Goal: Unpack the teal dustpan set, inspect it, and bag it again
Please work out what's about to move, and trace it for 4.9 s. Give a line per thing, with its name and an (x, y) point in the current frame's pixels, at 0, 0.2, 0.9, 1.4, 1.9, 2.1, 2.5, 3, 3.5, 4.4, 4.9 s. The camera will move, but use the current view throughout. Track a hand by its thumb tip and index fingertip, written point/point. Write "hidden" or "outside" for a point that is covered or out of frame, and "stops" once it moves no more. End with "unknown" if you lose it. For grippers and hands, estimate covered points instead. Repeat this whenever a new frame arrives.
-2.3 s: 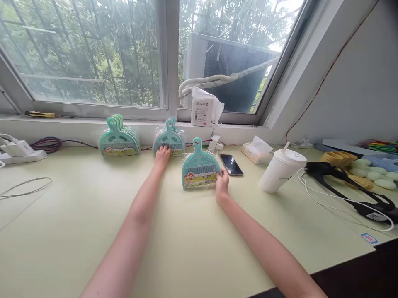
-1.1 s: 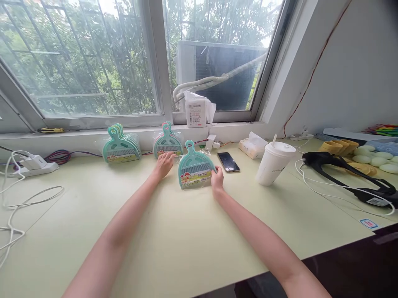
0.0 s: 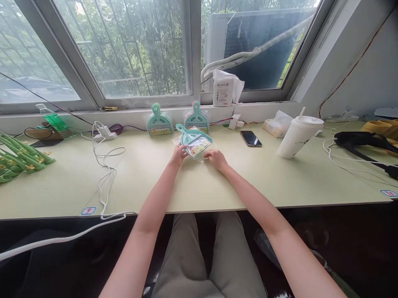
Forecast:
teal dustpan: (195, 141) (200, 140) (202, 147) (214, 143) (197, 147) (194, 148) (210, 161) (212, 161) (203, 158) (193, 159) (194, 159)
small teal hand brush: (193, 139) (199, 138) (201, 146) (213, 141) (196, 148) (193, 148) (208, 159) (209, 161) (236, 149) (225, 158) (224, 158)
colorful paper label card: (200, 147) (205, 149) (213, 154) (225, 148) (217, 154) (230, 143) (250, 157) stops
clear plastic bag: (193, 142) (198, 142) (195, 146) (156, 147) (154, 149) stops
left hand: (188, 146)/(187, 141) (192, 145)/(188, 140) (185, 143)/(185, 142) (152, 143)/(144, 136) (188, 144)/(189, 143) (182, 142)/(185, 143) (202, 148)/(204, 152) (204, 148)/(204, 154) (192, 151)/(193, 153) (172, 152)/(177, 143) (180, 151)/(186, 149)
right hand: (209, 157)/(204, 159) (212, 147)/(211, 149) (212, 149)/(216, 143) (222, 148)/(226, 142) (212, 150)/(212, 151) (231, 145)/(227, 144) (213, 147)/(212, 150) (213, 148)/(213, 154) (233, 136)/(224, 145) (235, 142)/(232, 146) (229, 147)/(228, 151)

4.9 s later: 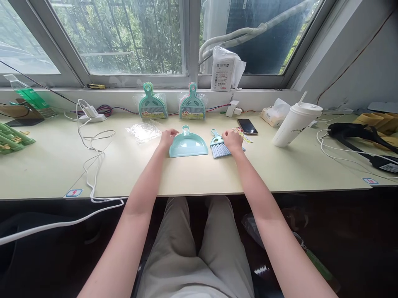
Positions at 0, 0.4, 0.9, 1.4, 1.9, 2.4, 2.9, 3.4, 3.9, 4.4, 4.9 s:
teal dustpan: (188, 145) (188, 145) (188, 145) (192, 145) (215, 147) (212, 148) (213, 147) (213, 147) (206, 151) (189, 133) (183, 132)
small teal hand brush: (218, 145) (217, 148) (219, 150) (218, 143) (214, 145) (212, 147) (212, 146) (212, 146) (202, 150) (189, 134) (183, 132)
colorful paper label card: (244, 136) (244, 136) (244, 136) (244, 136) (244, 136) (244, 136) (244, 136) (244, 136) (244, 136) (225, 135) (210, 147)
left hand: (174, 136)/(180, 134) (173, 137)/(179, 137) (173, 138)/(178, 137) (176, 138)/(180, 138) (197, 146)/(202, 149) (193, 144)/(198, 144) (193, 145)/(197, 146) (193, 145)/(198, 147) (203, 141)/(205, 142) (183, 133)/(181, 132) (173, 129)/(174, 127)
right hand: (225, 133)/(223, 138) (215, 143)/(219, 141) (216, 144)/(218, 141) (215, 135)/(218, 132) (208, 143)/(207, 139) (203, 145)/(202, 140) (204, 145)/(203, 142) (204, 146)/(205, 143) (202, 139)/(203, 137) (225, 137)/(226, 137) (206, 144)/(209, 139)

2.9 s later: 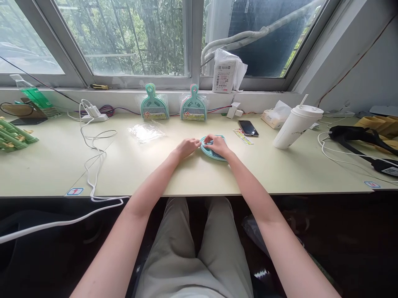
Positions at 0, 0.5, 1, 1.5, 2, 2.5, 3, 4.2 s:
teal dustpan: (213, 148) (214, 148) (207, 152) (190, 134) (185, 132) (182, 131) (196, 129) (201, 131)
small teal hand brush: (213, 147) (213, 147) (203, 151) (190, 135) (184, 132) (182, 131) (195, 129) (200, 129)
colorful paper label card: (243, 137) (243, 137) (243, 137) (226, 136) (211, 148) (210, 145) (205, 131) (204, 140)
left hand: (193, 146)/(198, 147) (194, 146)/(199, 148) (204, 142)/(206, 143) (184, 134)/(182, 132) (175, 129)/(176, 128) (174, 130)/(174, 130) (188, 122)/(191, 122) (201, 138)/(196, 126)
right hand: (205, 146)/(204, 143) (205, 147)/(206, 143) (203, 140)/(204, 138) (226, 139)/(227, 138) (207, 145)/(210, 140) (213, 142)/(215, 142) (210, 129)/(213, 119) (214, 128)/(224, 116)

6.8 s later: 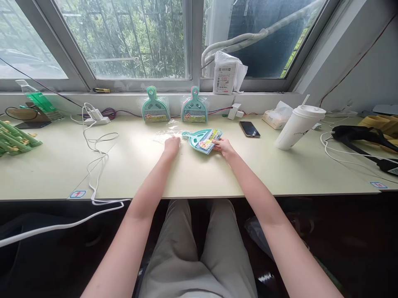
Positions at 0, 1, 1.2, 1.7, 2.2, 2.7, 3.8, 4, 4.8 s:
teal dustpan: (204, 140) (206, 136) (203, 136) (204, 135) (206, 127) (206, 124) (211, 129) (208, 129) (201, 133)
small teal hand brush: (201, 139) (204, 136) (201, 135) (202, 133) (204, 124) (204, 121) (209, 127) (206, 127) (199, 131)
colorful paper label card: (210, 140) (212, 138) (208, 138) (208, 137) (212, 131) (212, 130) (216, 131) (214, 132) (208, 135)
clear plastic bag: (168, 134) (171, 132) (172, 129) (180, 126) (186, 114) (186, 111) (173, 110) (170, 110) (167, 114)
left hand: (175, 144)/(180, 142) (175, 141)/(180, 131) (175, 142)/(180, 131) (185, 139)/(192, 129) (184, 127)/(178, 115) (194, 126)/(193, 120) (178, 122)/(170, 111) (177, 124)/(169, 113) (172, 123)/(169, 116)
right hand: (212, 141)/(213, 138) (214, 138)/(217, 135) (209, 138)/(213, 133) (209, 137)/(213, 133) (212, 132)/(214, 131) (213, 131)/(214, 129) (216, 133)/(220, 131) (215, 134)/(218, 131) (211, 136)/(212, 132)

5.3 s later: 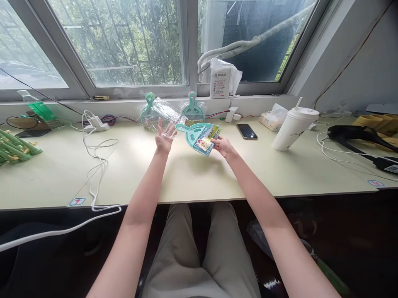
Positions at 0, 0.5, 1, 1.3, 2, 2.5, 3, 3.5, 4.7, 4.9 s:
teal dustpan: (201, 137) (202, 137) (200, 137) (202, 135) (201, 134) (204, 130) (204, 126) (206, 125) (210, 128) (210, 128)
small teal hand brush: (200, 136) (200, 135) (198, 136) (200, 133) (199, 132) (202, 128) (203, 124) (205, 123) (209, 126) (209, 126)
clear plastic bag: (162, 116) (163, 116) (166, 118) (174, 121) (183, 122) (189, 123) (193, 119) (203, 118) (207, 123) (208, 124)
left hand: (159, 125)/(160, 118) (157, 127)/(161, 119) (171, 128)/(169, 122) (183, 133)/(178, 125) (188, 133)/(194, 134) (198, 141)/(203, 142) (199, 142)/(204, 139) (198, 132)/(204, 129) (204, 139)/(201, 131) (204, 140)/(200, 130)
right hand: (211, 140)/(212, 136) (210, 140)/(211, 136) (209, 140)/(210, 136) (209, 138)/(211, 135) (208, 138)/(209, 135) (209, 135)/(211, 131) (211, 133)/(214, 129) (213, 133)/(216, 127) (222, 129)/(220, 130) (223, 128)/(221, 130)

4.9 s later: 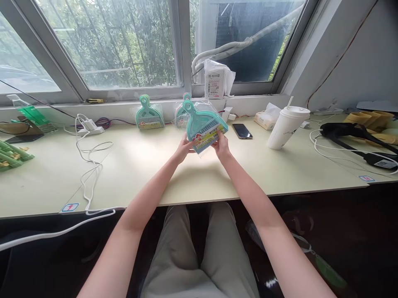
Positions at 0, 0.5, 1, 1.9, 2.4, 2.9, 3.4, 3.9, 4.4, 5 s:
teal dustpan: (205, 129) (201, 126) (201, 127) (201, 125) (200, 125) (200, 126) (199, 126) (199, 126) (186, 131) (192, 134)
small teal hand brush: (203, 127) (199, 124) (199, 124) (199, 123) (198, 123) (198, 124) (198, 123) (197, 124) (184, 129) (191, 132)
colorful paper label card: (209, 137) (206, 135) (206, 134) (205, 133) (204, 133) (204, 133) (203, 134) (203, 134) (189, 136) (194, 142)
clear plastic bag: (202, 125) (199, 124) (200, 125) (200, 127) (200, 127) (200, 127) (199, 127) (199, 127) (185, 132) (191, 135)
left hand: (198, 141)/(195, 131) (194, 139)/(190, 128) (195, 138)/(190, 127) (193, 139)/(194, 130) (194, 142)/(193, 131) (193, 142)/(192, 131) (193, 141)/(191, 130) (193, 141)/(192, 131) (179, 141)/(181, 134) (182, 144)/(187, 140)
right hand: (217, 128)/(215, 130) (204, 137)/(209, 128) (204, 138)/(209, 129) (204, 137)/(209, 128) (204, 137)/(208, 129) (203, 137)/(208, 129) (203, 138)/(207, 130) (203, 139)/(207, 131) (212, 140)/(211, 133) (209, 136)/(209, 138)

